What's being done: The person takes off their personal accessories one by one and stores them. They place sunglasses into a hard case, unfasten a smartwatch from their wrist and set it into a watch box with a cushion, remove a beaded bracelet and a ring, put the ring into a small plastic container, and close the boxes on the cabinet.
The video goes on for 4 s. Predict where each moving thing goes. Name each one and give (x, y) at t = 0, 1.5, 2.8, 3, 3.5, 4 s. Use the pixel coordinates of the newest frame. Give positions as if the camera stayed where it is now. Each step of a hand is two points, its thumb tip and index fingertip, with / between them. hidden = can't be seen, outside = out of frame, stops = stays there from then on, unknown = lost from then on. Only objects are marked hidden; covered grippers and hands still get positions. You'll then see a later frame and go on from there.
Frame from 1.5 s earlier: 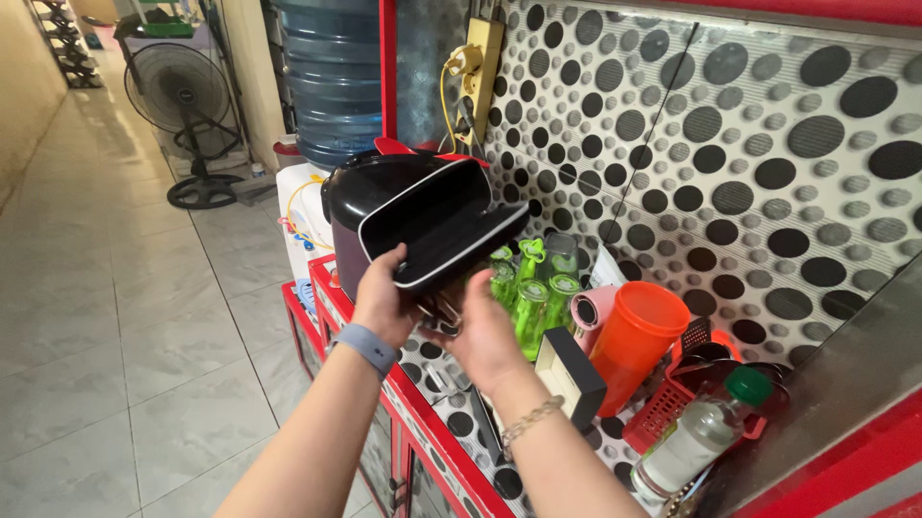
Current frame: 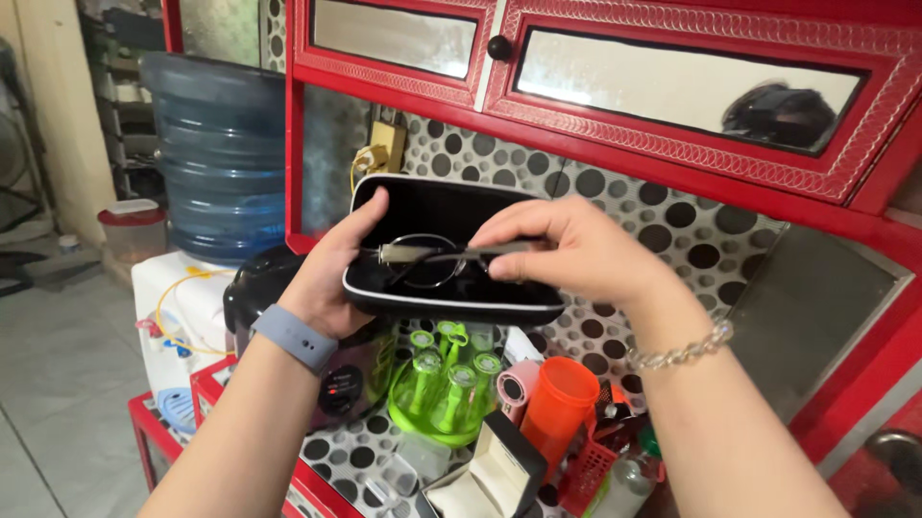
black zippered glasses case: (454, 252) (450, 224) (413, 305) (387, 321) (384, 308) (360, 277)
thin-framed glasses: (439, 260) (417, 225) hidden hidden hidden hidden
smartwatch with blue-gray strap: (294, 338) (305, 287) (326, 427) (332, 434) (333, 437) (330, 365)
left hand: (380, 192)/(429, 216) (370, 164)/(427, 191) (358, 268)/(397, 271) (325, 285)/(380, 286) (314, 283)/(361, 280) (319, 245)/(361, 232)
right hand: (494, 273)/(474, 249) (495, 237)/(510, 196) (504, 324)/(488, 305) (459, 332)/(458, 313) (450, 312)/(452, 298) (413, 290)/(412, 277)

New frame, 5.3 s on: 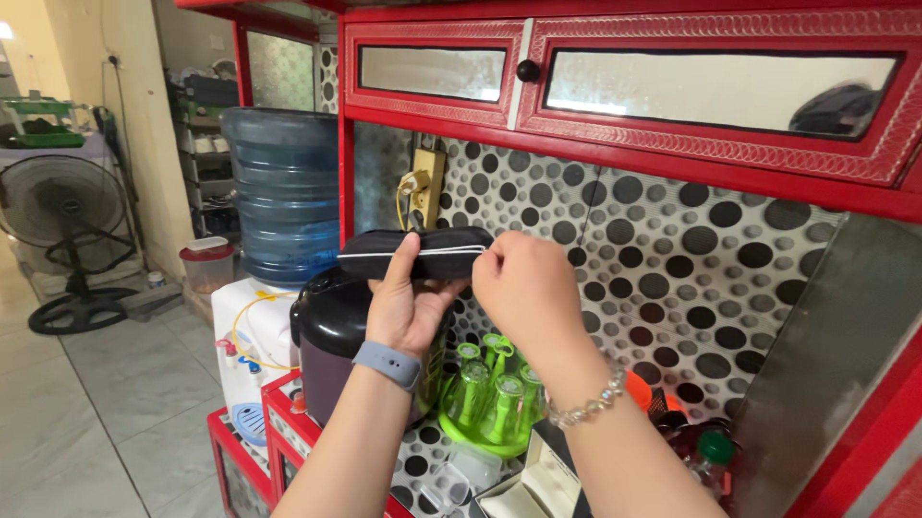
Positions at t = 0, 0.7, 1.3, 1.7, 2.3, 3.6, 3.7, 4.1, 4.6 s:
black zippered glasses case: (418, 253) (423, 258) (437, 261) (434, 269) (429, 280) (405, 442) (404, 443) (403, 445) (418, 456)
smartwatch with blue-gray strap: (388, 364) (378, 381) (371, 377) (393, 387) (339, 405) outside outside outside (309, 482)
left hand: (413, 241)/(409, 233) (460, 278)/(405, 235) (456, 291)/(416, 229) (472, 293)/(438, 241) (423, 304)/(397, 251) (362, 470)/(361, 462) (362, 471)/(360, 464) (364, 469)/(353, 463) (394, 355)/(329, 308)
right hand: (489, 253)/(496, 262) (478, 263)/(480, 268) (463, 263)/(469, 267) (433, 259)/(444, 260) (473, 262)/(475, 254) (426, 435)/(443, 411) (425, 435)/(443, 408) (427, 439)/(443, 414) (442, 320)/(455, 301)

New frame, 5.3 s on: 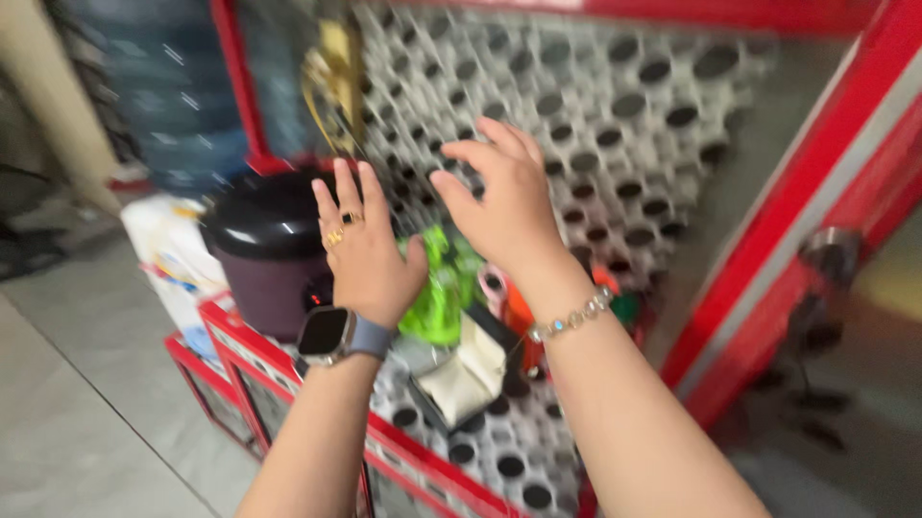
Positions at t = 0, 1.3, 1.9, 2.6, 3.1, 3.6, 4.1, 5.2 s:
dark watch box with cream lining: (468, 374) (475, 377) (401, 227) (298, 218) (379, 274) (435, 382) (465, 429) (471, 393)
cream watch cushion: (452, 388) hidden (411, 247) (308, 230) (379, 286) (482, 317) (489, 366) (363, 241)
smartwatch with blue-gray strap: (333, 335) (396, 464) (199, 369) (69, 389) (178, 417) (298, 476) (354, 478) (298, 386)
left hand: (415, 239)/(359, 163) (483, 432)/(461, 373) (339, 252)/(344, 231) (240, 242)/(270, 225) (308, 291)/(340, 264) (402, 413)/(410, 371) (442, 429)/(444, 395) (361, 251)/(369, 244)
right hand: (443, 181)/(450, 152) (498, 374)/(522, 332) (442, 184)/(466, 122) (284, 253)/(291, 202) (346, 325)/(348, 277) (471, 348)/(465, 294) (489, 413)/(484, 322) (350, 360)/(345, 310)

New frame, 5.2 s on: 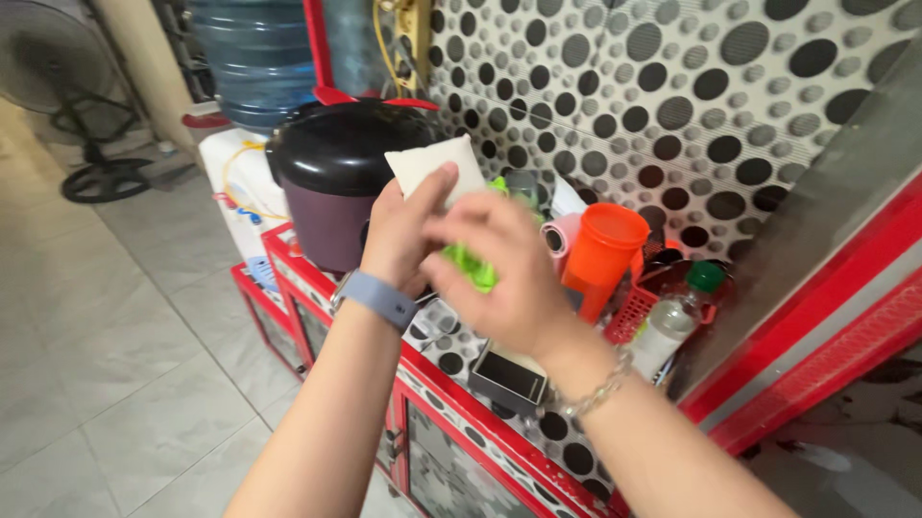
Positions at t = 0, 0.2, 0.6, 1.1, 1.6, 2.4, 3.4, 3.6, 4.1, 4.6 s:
cream watch cushion: (436, 170) (401, 139) (394, 127) (402, 149) (410, 169) (421, 122) outside outside outside outside
smartwatch with blue-gray strap: (375, 299) (361, 257) (351, 229) (374, 271) (390, 248) (398, 220) (401, 39) outside outside outside
left hand: (448, 168)/(452, 164) (397, 124)/(408, 126) (395, 111)/(403, 115) (449, 172)/(478, 204) (437, 155)/(479, 178) (441, 114)/(435, 116) outside outside outside outside
right hand: (435, 272)/(438, 218) (372, 315)/(381, 251) (369, 268)/(390, 252) (372, 265)/(390, 276) (390, 213)/(401, 239) (445, 235)/(433, 228) (412, 42)/(404, 9) outside outside outside

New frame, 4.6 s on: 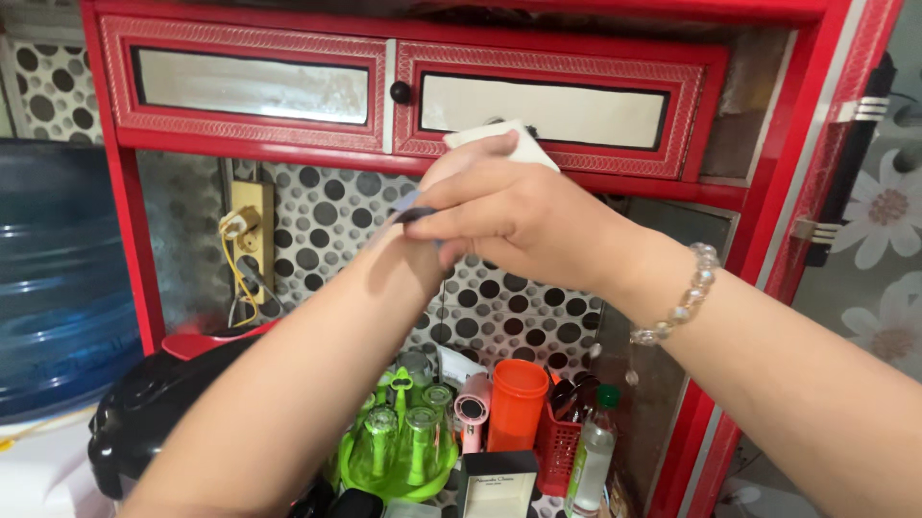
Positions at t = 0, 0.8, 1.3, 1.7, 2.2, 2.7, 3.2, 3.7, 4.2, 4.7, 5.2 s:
cream watch cushion: (504, 145) (535, 179) (470, 160) (474, 182) (491, 161) (488, 264) (490, 305) (441, 309) (380, 243) (332, 226) (329, 229)
smartwatch with blue-gray strap: (408, 216) (445, 214) (418, 262) (451, 282) (563, 335) (566, 347) (502, 366) (409, 280) (320, 263) (345, 261) (356, 269)
left hand: (493, 139)/(522, 141) (547, 211)/(569, 200) (478, 150)/(488, 152) (479, 165)/(484, 170) (492, 142)/(506, 148) (516, 250)/(494, 245) (488, 295)/(432, 261) (465, 293)/(392, 257) (350, 226)/(362, 227) (297, 178)/(316, 194) (261, 214)/(348, 199)
right hand: (453, 258)/(423, 228) (459, 227)/(462, 206) (425, 242)/(406, 220) (457, 272)/(426, 254) (505, 260)/(516, 224) (537, 231)/(532, 226) (469, 244)/(467, 236) (372, 191)/(379, 197) (334, 257)/(318, 269) (408, 214)/(343, 251) (413, 261)/(386, 226)

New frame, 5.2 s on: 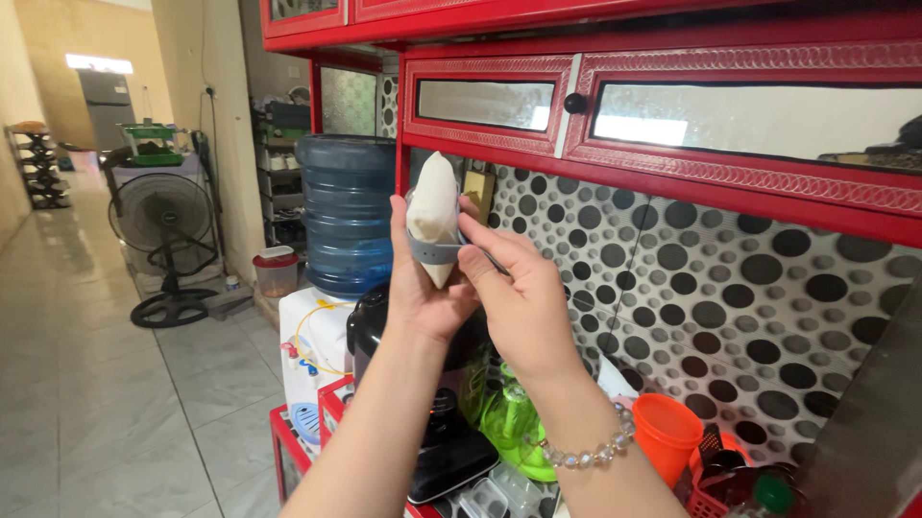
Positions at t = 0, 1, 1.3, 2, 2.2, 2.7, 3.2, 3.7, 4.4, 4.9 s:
cream watch cushion: (434, 216) (468, 208) (483, 212) (487, 212) (479, 209) (489, 213) (484, 246) (525, 237) (576, 303) (605, 340)
smartwatch with blue-gray strap: (434, 249) (461, 240) (477, 239) (501, 227) (503, 213) (514, 208) (508, 238) (499, 256) (588, 267) (606, 304)
left hand: (390, 197)/(454, 195) (469, 203)/(503, 213) (480, 207)/(510, 227) (489, 227)/(533, 213) (493, 230)/(529, 209) (541, 239)/(529, 213) (491, 270)/(520, 253) (515, 257)/(563, 240) (595, 294)/(590, 280) (571, 292)/(606, 305)
right hand: (464, 253)/(458, 221) (486, 235)/(493, 220) (500, 231)/(511, 217) (489, 263)/(500, 228) (479, 262)/(488, 229) (487, 270)/(510, 230) (502, 286)/(525, 255) (533, 273)/(555, 249) (617, 283)/(600, 267) (625, 322)/(614, 283)

